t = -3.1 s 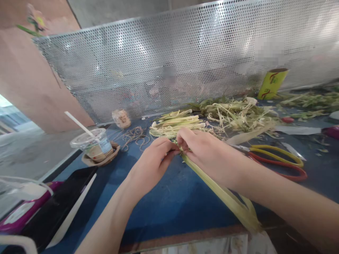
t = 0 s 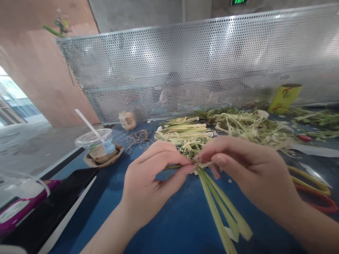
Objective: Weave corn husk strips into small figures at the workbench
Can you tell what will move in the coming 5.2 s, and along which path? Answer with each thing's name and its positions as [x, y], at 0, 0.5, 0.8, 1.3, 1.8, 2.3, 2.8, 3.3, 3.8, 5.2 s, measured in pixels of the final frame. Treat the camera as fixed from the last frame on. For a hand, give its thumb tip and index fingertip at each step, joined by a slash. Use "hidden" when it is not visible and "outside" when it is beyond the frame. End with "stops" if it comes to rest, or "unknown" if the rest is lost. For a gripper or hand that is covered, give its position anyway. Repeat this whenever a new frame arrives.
bunch of pale green corn husk strips: [209, 187] [220, 195] [219, 188] [222, 185] [226, 188] [223, 188] [226, 194] [222, 189] [222, 185] [235, 185]
left hand: [189, 166]/[192, 169] [180, 152]/[181, 154] [181, 152]/[183, 153] [184, 153]/[184, 155] [189, 158]/[186, 160] [189, 158]/[191, 159] [185, 163]/[193, 165] [186, 157]/[189, 160] [184, 156]/[183, 157] [192, 170]/[188, 175]
right hand: [208, 152]/[202, 159] [189, 158]/[185, 157] [191, 151]/[186, 154] [196, 144]/[191, 147] [193, 149]/[187, 150] [194, 149]/[187, 149] [191, 155]/[193, 165] [198, 149]/[195, 156] [199, 149]/[194, 151] [196, 176]/[194, 160]

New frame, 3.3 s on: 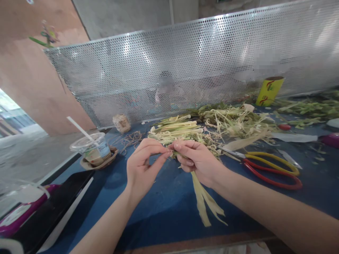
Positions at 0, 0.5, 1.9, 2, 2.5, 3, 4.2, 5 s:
bunch of pale green corn husk strips: [195, 176] [195, 173] [205, 172] [204, 171] [202, 171] [201, 169] [172, 192] [166, 182]
left hand: [167, 152]/[169, 154] [165, 151]/[164, 152] [172, 163]/[168, 167] [169, 160]/[165, 166] [170, 154]/[166, 153] [167, 155]/[166, 157] [173, 165]/[171, 169] [174, 150]/[166, 150]
right hand: [175, 144]/[174, 151] [175, 145]/[172, 146] [172, 167]/[174, 154] [170, 168]/[170, 156] [171, 151]/[170, 151] [172, 151]/[174, 150] [175, 166]/[166, 136] [171, 152]/[177, 130]

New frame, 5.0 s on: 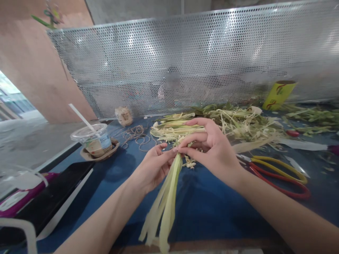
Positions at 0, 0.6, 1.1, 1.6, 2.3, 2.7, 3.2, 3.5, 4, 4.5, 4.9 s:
bunch of pale green corn husk strips: [172, 180] [165, 177] [165, 180] [160, 181] [157, 202] [167, 188] [168, 183] [169, 185] [175, 183] [179, 181] [177, 179]
left hand: [181, 147]/[172, 147] [183, 153]/[181, 149] [182, 153]/[183, 148] [179, 155]/[180, 148] [177, 156]/[183, 146] [185, 156]/[186, 146] [181, 147]/[184, 148] [178, 146]/[178, 151] [171, 143]/[171, 149] [174, 142]/[176, 150] [174, 145]/[174, 155]
right hand: [180, 149]/[187, 126] [181, 144]/[185, 128] [186, 150]/[183, 137] [189, 150]/[187, 145] [187, 150]/[183, 152] [187, 151]/[184, 160] [184, 166]/[185, 171] [186, 159]/[185, 166] [190, 147]/[199, 150] [189, 147]/[197, 146] [178, 152]/[187, 150]

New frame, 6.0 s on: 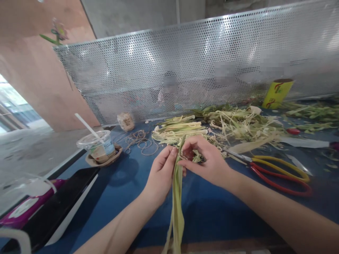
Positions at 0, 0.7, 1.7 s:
bunch of pale green corn husk strips: [177, 183] [176, 190] [191, 194]
left hand: [178, 148]/[180, 158] [181, 150]/[180, 161] [179, 164]/[186, 165]
right hand: [180, 162]/[184, 153] [183, 157]/[177, 159] [186, 161]/[188, 161]

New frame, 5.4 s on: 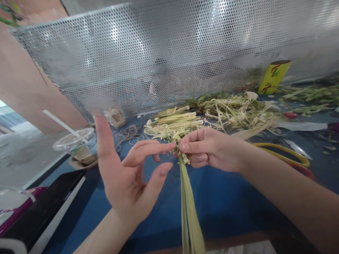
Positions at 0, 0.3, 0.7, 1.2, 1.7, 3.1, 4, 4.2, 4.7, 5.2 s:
bunch of pale green corn husk strips: [186, 187] [182, 186] [176, 184] [179, 183] [191, 193] [196, 198] [185, 190] [186, 189] [171, 188] [164, 190]
left hand: [175, 166]/[155, 128] [173, 159]/[121, 115] [167, 149]/[123, 114] [169, 142]/[154, 130] [179, 168]/[143, 108] [177, 168]/[145, 114] unknown
right hand: [179, 148]/[186, 154] [175, 144]/[180, 154] [177, 153]/[173, 149] [175, 145]/[177, 148] [178, 164]/[181, 166] [181, 166]/[183, 168] [173, 153]/[173, 156] [174, 150]/[173, 150] [177, 146]/[173, 151] [185, 149]/[177, 153]

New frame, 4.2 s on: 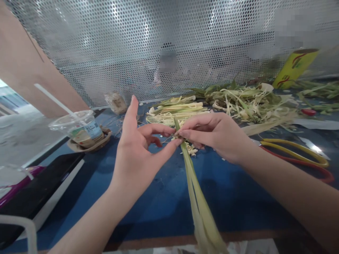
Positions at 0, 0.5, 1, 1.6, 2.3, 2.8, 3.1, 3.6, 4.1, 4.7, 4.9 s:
bunch of pale green corn husk strips: [193, 179] [176, 177] [167, 178] [166, 178] [164, 179] [170, 178] [174, 179] [176, 180] [174, 183] [170, 183] [164, 181]
left hand: [180, 141]/[134, 98] [179, 137]/[174, 133] [179, 138]/[176, 133] [176, 136]/[170, 132] [179, 138]/[172, 132] [176, 138]/[183, 132] [177, 138]/[183, 136] [185, 140]/[185, 133] [178, 139]/[183, 134] [179, 140]/[179, 129] [178, 139]/[166, 109]
right hand: [181, 135]/[179, 136] [186, 131]/[179, 137] [194, 136]/[183, 140] [183, 134]/[185, 140] [184, 136]/[188, 141] [184, 134]/[191, 143] [184, 138]/[189, 140] [184, 135]/[183, 137] [192, 139]/[194, 145] [188, 140]/[198, 154] [189, 134]/[186, 140]

